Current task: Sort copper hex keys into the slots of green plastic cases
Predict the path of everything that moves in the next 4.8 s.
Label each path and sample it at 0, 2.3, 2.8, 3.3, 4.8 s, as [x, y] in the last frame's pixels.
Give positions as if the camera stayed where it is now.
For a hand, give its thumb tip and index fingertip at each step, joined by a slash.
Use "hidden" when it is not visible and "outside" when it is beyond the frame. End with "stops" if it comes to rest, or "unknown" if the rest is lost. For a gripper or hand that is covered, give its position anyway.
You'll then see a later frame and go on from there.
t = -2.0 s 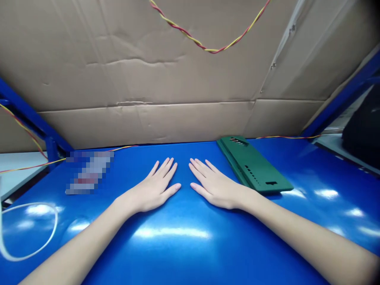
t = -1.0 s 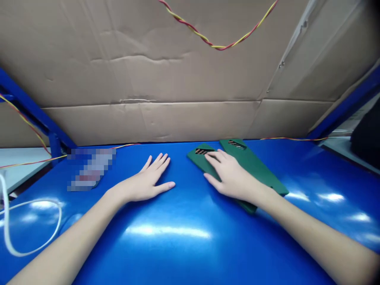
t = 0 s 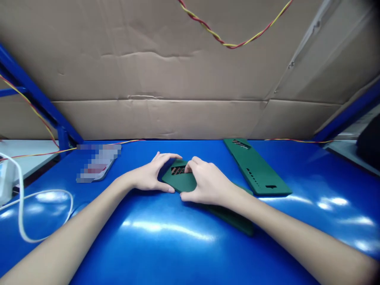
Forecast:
green plastic hex key case: [205, 195] [200, 183] [205, 188] [217, 189] [224, 206]
right hand: [183, 195]/[188, 175] [199, 193]/[206, 168] [203, 177]/[205, 157] unknown

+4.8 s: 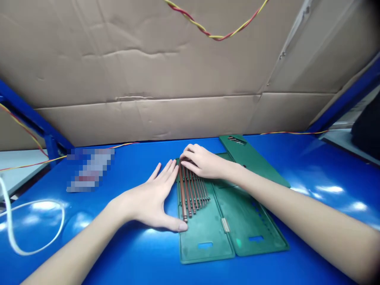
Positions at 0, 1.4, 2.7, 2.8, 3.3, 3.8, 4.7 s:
largest copper hex key: [183, 191] [182, 192] [191, 141] [192, 142] [188, 145] [178, 142] [179, 142]
right hand: [183, 164]/[180, 161] [178, 160]/[181, 162] [207, 138]/[203, 137] [204, 139]/[202, 138] [195, 155]/[192, 147] [181, 152]/[182, 142] [183, 165]/[184, 166]

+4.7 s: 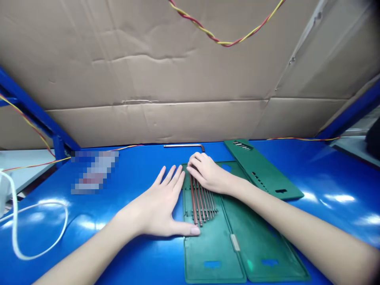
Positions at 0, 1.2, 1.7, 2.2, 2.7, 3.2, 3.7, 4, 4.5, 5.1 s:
copper hex key: [194, 197] [199, 197] [206, 152] [188, 156] [180, 151] [181, 150] [183, 148] stops
right hand: [188, 169]/[188, 170] [198, 171]/[200, 168] [219, 145]/[220, 146] [203, 154]/[201, 155] [190, 150]/[189, 147] [194, 147]/[191, 148] [195, 146]/[192, 147] [191, 148]/[188, 147] [196, 177]/[196, 174] [193, 168]/[197, 166]

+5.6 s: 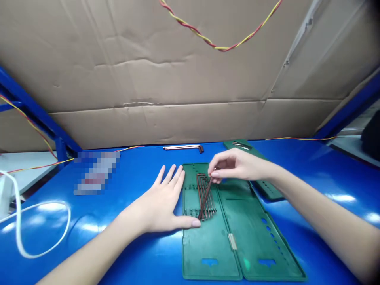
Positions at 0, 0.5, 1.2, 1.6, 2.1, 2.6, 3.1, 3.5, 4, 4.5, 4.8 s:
copper hex key: [206, 196] [207, 155] [181, 150] stops
copper hex key: [200, 196] [200, 196] [200, 196] [200, 196] [200, 196] [193, 198] [192, 196] [194, 191] [198, 158] [182, 152] [182, 151]
right hand: [213, 177]/[210, 177] [223, 154]/[220, 151] [192, 150]/[189, 149] [193, 148]/[189, 147] [191, 145]/[187, 145] [194, 179]/[196, 178] [191, 173]/[196, 171] [194, 167]/[193, 163] [208, 152]/[211, 151] [192, 152]/[192, 153] [190, 150]/[188, 147]

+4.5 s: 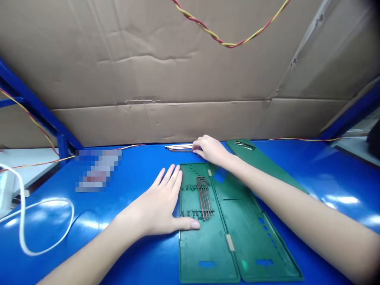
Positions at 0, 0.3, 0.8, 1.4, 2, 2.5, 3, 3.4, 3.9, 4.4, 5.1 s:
thin copper hex key: [200, 198] [200, 198] [200, 198] [200, 200] [202, 201] [202, 200] [199, 158] [185, 154] [184, 152] stops
right hand: [194, 151]/[194, 152] [193, 149]/[190, 145] [195, 147]/[192, 146] [199, 174]/[199, 174] [196, 175]/[204, 177] [197, 176]/[197, 173] [209, 157]/[208, 156] [195, 151]/[192, 153] [192, 149]/[191, 146] [194, 147]/[191, 146] [203, 183]/[203, 183]

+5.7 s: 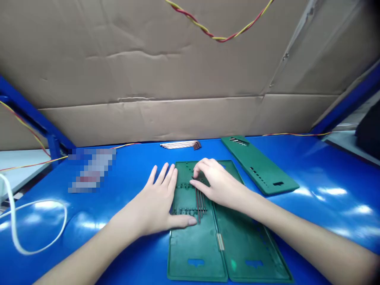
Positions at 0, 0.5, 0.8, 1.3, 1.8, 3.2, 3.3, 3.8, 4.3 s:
thin copper hex key: [198, 203] [197, 201] [187, 176] [189, 150] [180, 149] stops
right hand: [193, 182]/[196, 180] [193, 175]/[193, 178] [198, 163]/[198, 164] [199, 149]/[200, 148] [189, 153]/[187, 152] [192, 161]/[191, 162] [196, 170]/[195, 171] [198, 181]/[201, 181] [197, 181]/[201, 180]

